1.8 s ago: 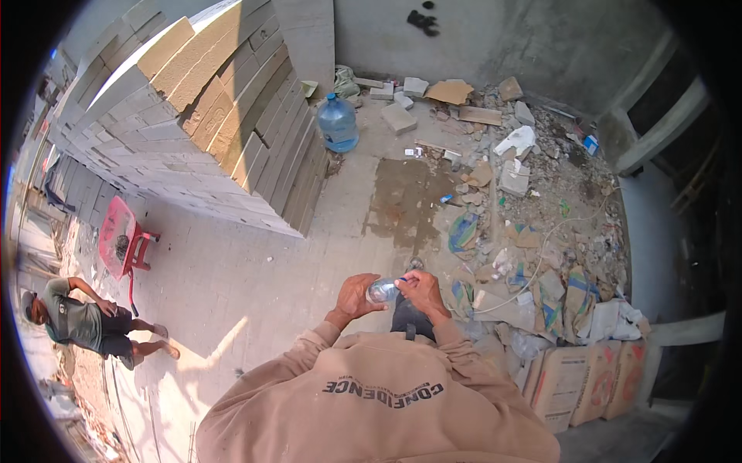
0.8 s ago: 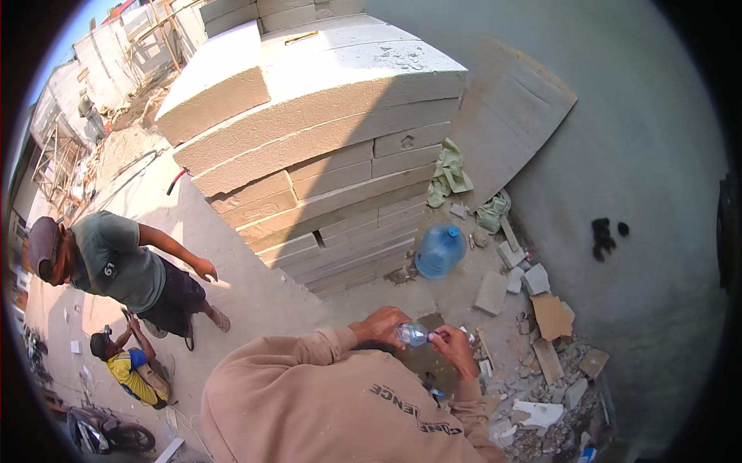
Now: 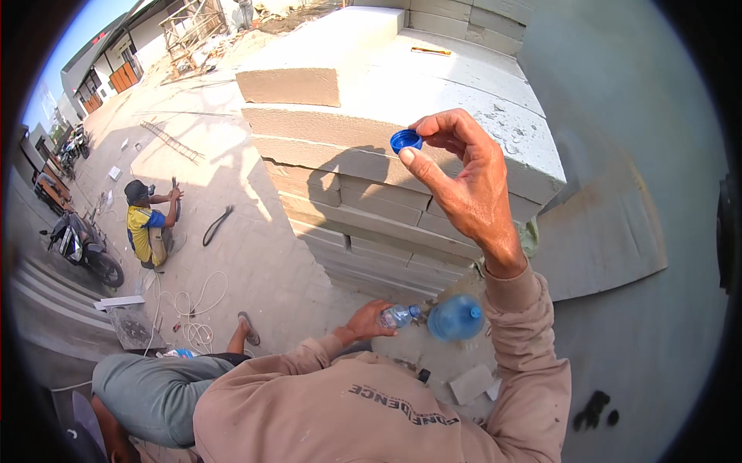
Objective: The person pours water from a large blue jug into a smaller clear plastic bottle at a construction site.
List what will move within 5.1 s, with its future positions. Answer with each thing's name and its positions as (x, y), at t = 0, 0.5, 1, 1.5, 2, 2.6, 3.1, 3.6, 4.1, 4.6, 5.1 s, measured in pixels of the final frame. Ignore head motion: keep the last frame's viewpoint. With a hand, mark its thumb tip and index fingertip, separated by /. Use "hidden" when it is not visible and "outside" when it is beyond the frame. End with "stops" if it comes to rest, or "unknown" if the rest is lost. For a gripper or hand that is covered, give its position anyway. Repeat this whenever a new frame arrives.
small clear plastic bottle: (395, 316) (359, 312) (367, 309) (410, 350) (446, 402) (468, 389) (499, 422) (496, 429) outside (395, 449) (377, 412)
small blue bottle cap: (406, 141) (367, 47) hidden hidden hidden hidden hidden hidden hidden hidden hidden
large blue water jug: (456, 318) (456, 318) (456, 318) (456, 318) (456, 318) (456, 318) (456, 318) (456, 318) (452, 320) (441, 316) (471, 332)
left hand: (395, 333)/(394, 305) (362, 327)/(352, 301) (370, 322)/(369, 292) (404, 366)/(421, 336) (439, 412)/(466, 382) (452, 395)/(467, 364) (400, 344)/(397, 335) (451, 326)/(452, 318) (456, 320)/(462, 310) (442, 309)/(445, 304) (472, 326)/(473, 321)
right hand: (410, 148)/(424, 132) (367, 44)/(376, 40) (438, 302)/(440, 296) (398, 427)/(411, 431) (451, 411)/(468, 394) (475, 390)/(480, 378) (511, 415)/(512, 416) (508, 425)/(509, 425) (449, 462)/outside (403, 446)/(395, 455) (386, 414)/(377, 421)

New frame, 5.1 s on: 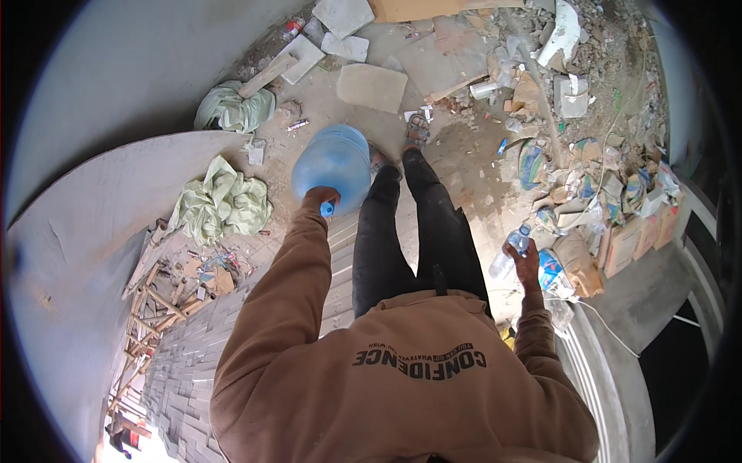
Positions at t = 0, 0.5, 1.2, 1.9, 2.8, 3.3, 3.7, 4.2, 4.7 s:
small clear plastic bottle: (510, 252) (498, 244) (488, 223) (492, 229) (492, 225) (481, 196) (457, 166) (481, 119) (476, 128)
large blue water jug: (333, 169) (337, 106) (329, 92) (335, 90) (336, 86) (330, 87) (339, 87) (389, 91) (418, 94)
left hand: (339, 200)/(333, 201) (340, 136)/(331, 141) (302, 87)/(294, 108) (303, 87)/(308, 96) (292, 77)/(293, 89) (322, 94)/(292, 68) (329, 79)/(312, 62) (410, 84)/(408, 71) (458, 98)/(465, 82)
right hand: (508, 244)/(517, 237) (496, 238)/(505, 232) (486, 216)/(494, 210) (491, 221)/(499, 215) (489, 220)/(496, 210) (479, 193)/(487, 182) (459, 164)/(466, 153) (475, 120)/(484, 107) (469, 132)/(479, 115)

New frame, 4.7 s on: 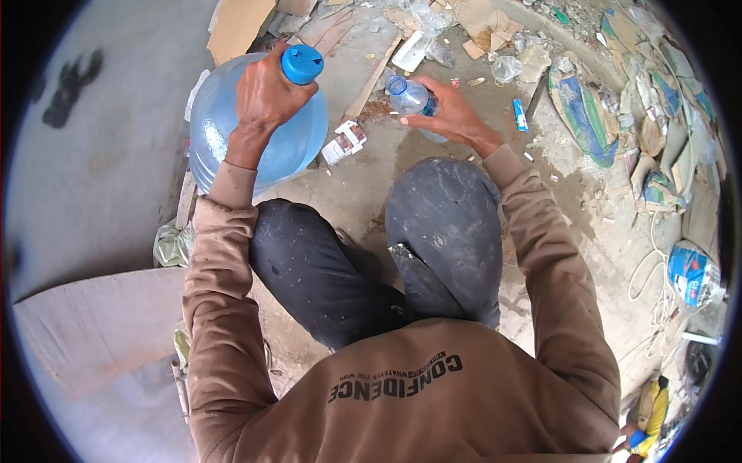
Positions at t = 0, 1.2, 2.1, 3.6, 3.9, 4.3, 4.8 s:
small clear plastic bottle: (417, 106) (438, 114) (434, 131) (450, 119) stops
large blue water jug: (257, 123) (289, 125) (276, 126) (303, 119) stops
left hand: (307, 77)/(294, 50) (376, 103)/(372, 83) (350, 90)/(346, 60) (391, 109)/(389, 92) stops
right hand: (404, 119)/(408, 83) (430, 131)/(436, 99) (445, 96)/(428, 106) (444, 134)/(450, 102) (445, 133)/(449, 100) (447, 136)/(449, 104) (452, 137)/(453, 105)

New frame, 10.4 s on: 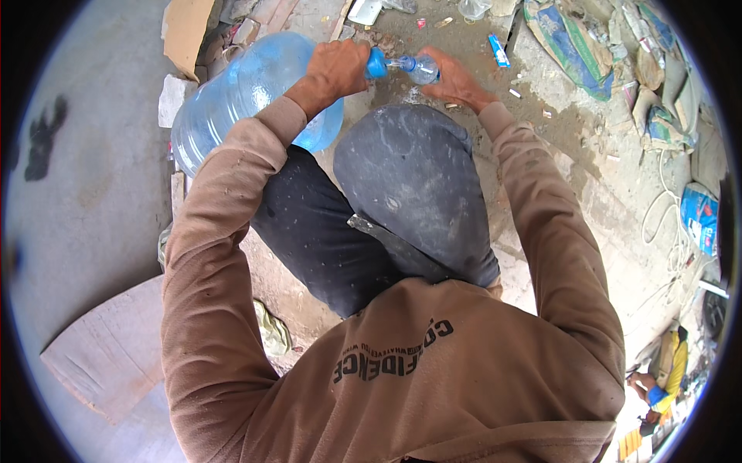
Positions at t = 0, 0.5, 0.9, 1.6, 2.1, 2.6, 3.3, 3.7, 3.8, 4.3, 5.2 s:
small clear plastic bottle: (423, 69) (420, 69) (420, 69) (422, 67) (419, 67) (417, 68) (431, 32) (393, 38) (381, 38) (387, 39) hidden
large blue water jug: (256, 100) (256, 100) (256, 100) (257, 99) (257, 99) (256, 101) (192, 153) (162, 209) (159, 216) (171, 183) (144, 199)
left hand: (359, 72)/(357, 54) (359, 72)/(356, 55) (360, 72)/(356, 55) (359, 71)/(356, 55) (359, 71)/(356, 54) (357, 72)/(353, 53) (155, 93)/(140, 88) (119, 216)/(109, 210) (129, 244)/(113, 233) (113, 198)/(102, 178) (251, 373)/(231, 358)
right hand: (424, 86)/(419, 55) (422, 85)/(418, 53) (420, 84)/(417, 53) (421, 84)/(417, 54) (419, 83)/(415, 53) (415, 84)/(412, 53) (414, 37)/(407, 10) (384, 38)/(375, 13) (373, 43)/(363, 17) (386, 44)/(377, 10) unknown

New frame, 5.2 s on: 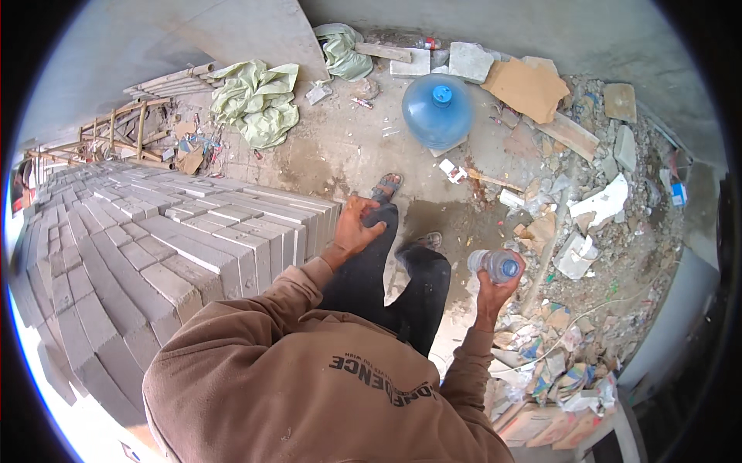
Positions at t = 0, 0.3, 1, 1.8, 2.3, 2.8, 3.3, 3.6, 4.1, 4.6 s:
small clear plastic bottle: (493, 265) (444, 220) (236, 136) (126, 140) (75, 78) hidden hidden hidden (75, 96) (134, 176)
left hand: (381, 222)/(374, 202) (429, 244)/(414, 187) (254, 134)/(224, 128) (134, 120)/(125, 138) (84, 62)/(71, 74) unknown
right hand: (482, 265)/(508, 249) (433, 235)/(449, 193) (235, 154)/(214, 125) (354, 64)/(358, 62) (364, 62)/(366, 62) (332, 63)/(341, 61) (264, 46)/(271, 46) (266, 48)/(272, 49) (330, 63)/(333, 67) (338, 72)/(342, 75)

